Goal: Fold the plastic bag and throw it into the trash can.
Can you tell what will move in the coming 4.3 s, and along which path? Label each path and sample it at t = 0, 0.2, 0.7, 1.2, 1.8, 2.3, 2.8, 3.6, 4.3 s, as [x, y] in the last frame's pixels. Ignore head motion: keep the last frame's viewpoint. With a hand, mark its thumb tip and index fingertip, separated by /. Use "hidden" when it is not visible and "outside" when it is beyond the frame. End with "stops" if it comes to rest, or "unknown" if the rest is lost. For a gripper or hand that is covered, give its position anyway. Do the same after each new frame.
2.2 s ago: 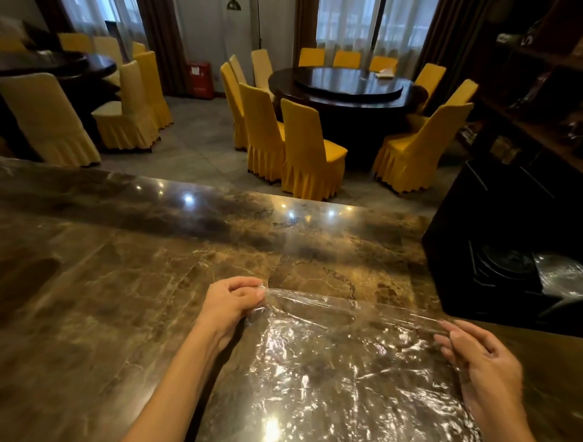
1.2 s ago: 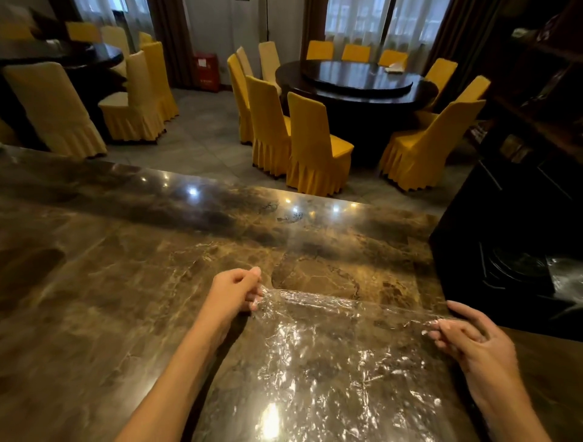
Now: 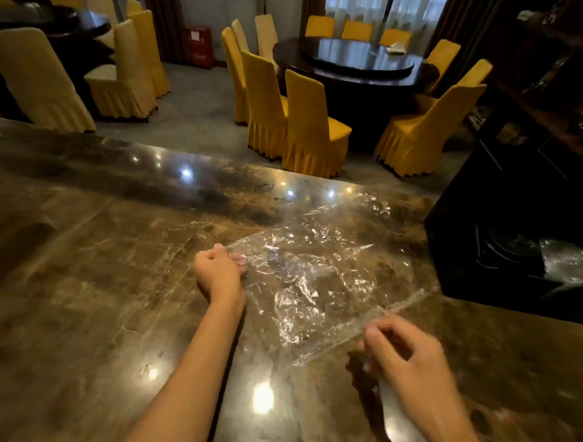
clear plastic bag: [323, 276] [308, 263] [296, 268] [334, 304] [327, 317] [325, 317] [328, 325] [324, 321] [329, 324]
left hand: [217, 248]/[226, 250] [210, 276]/[199, 271] [225, 329]/[213, 320] [255, 355]/[249, 362] [330, 364]/[331, 359] [340, 395]/[334, 345] [321, 353]/[316, 311] [259, 290]/[249, 265] [264, 266]/[265, 263]
right hand: [368, 334]/[361, 334] [337, 366]/[338, 358] [369, 348]/[363, 361] [443, 366]/[446, 392] [451, 372]/[453, 402] [334, 378]/[341, 332] [338, 338]/[343, 298] [382, 288]/[388, 265] [374, 266]/[378, 264]

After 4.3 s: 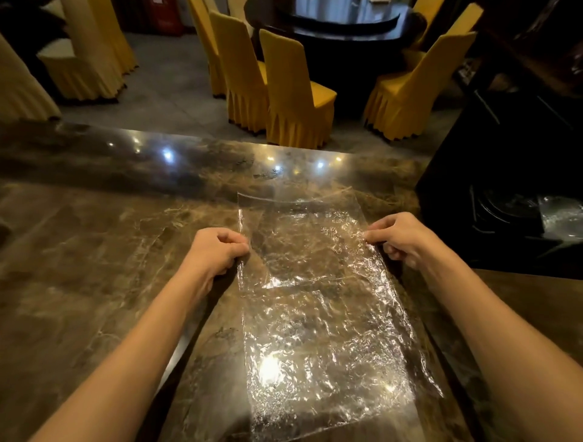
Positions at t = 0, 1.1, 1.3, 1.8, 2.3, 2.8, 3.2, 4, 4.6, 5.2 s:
clear plastic bag: [321, 305] [350, 379] [349, 380] [342, 370] [347, 375] [343, 380] [335, 356] [315, 326] [324, 357] [329, 369]
left hand: [247, 251]/[248, 248] [239, 353]/[266, 356] [238, 346]/[261, 344] [328, 360]/[320, 318] [322, 319]/[325, 283] [341, 310]/[333, 303] [306, 278]/[301, 276] [265, 311]/[260, 314] [258, 313]/[265, 305] [255, 355]/[270, 346]
right hand: [364, 240]/[369, 237] [447, 299]/[437, 296] [476, 296]/[463, 290] [349, 357]/[352, 314] [442, 341]/[442, 310] [454, 362]/[447, 335] [447, 340]/[460, 315] [368, 314]/[368, 321] [380, 317]/[370, 307] [392, 319]/[382, 294]

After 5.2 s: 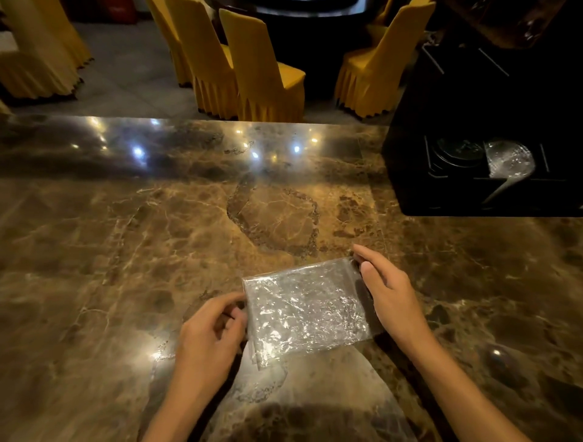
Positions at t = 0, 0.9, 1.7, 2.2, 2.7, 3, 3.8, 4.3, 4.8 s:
clear plastic bag: [308, 310] [323, 317] [327, 321] [324, 310] [360, 309] [477, 342] outside outside outside
left hand: [240, 311]/[252, 297] [285, 307]/[287, 281] [295, 308]/[294, 279] [288, 306]/[276, 304] [316, 299]/[311, 311] [424, 320]/[413, 320] outside outside outside
right hand: [362, 262]/[353, 243] [307, 300]/[300, 262] [360, 287]/[362, 252] [358, 278]/[369, 243] [412, 284]/[414, 294] [535, 341]/[523, 341] outside outside outside

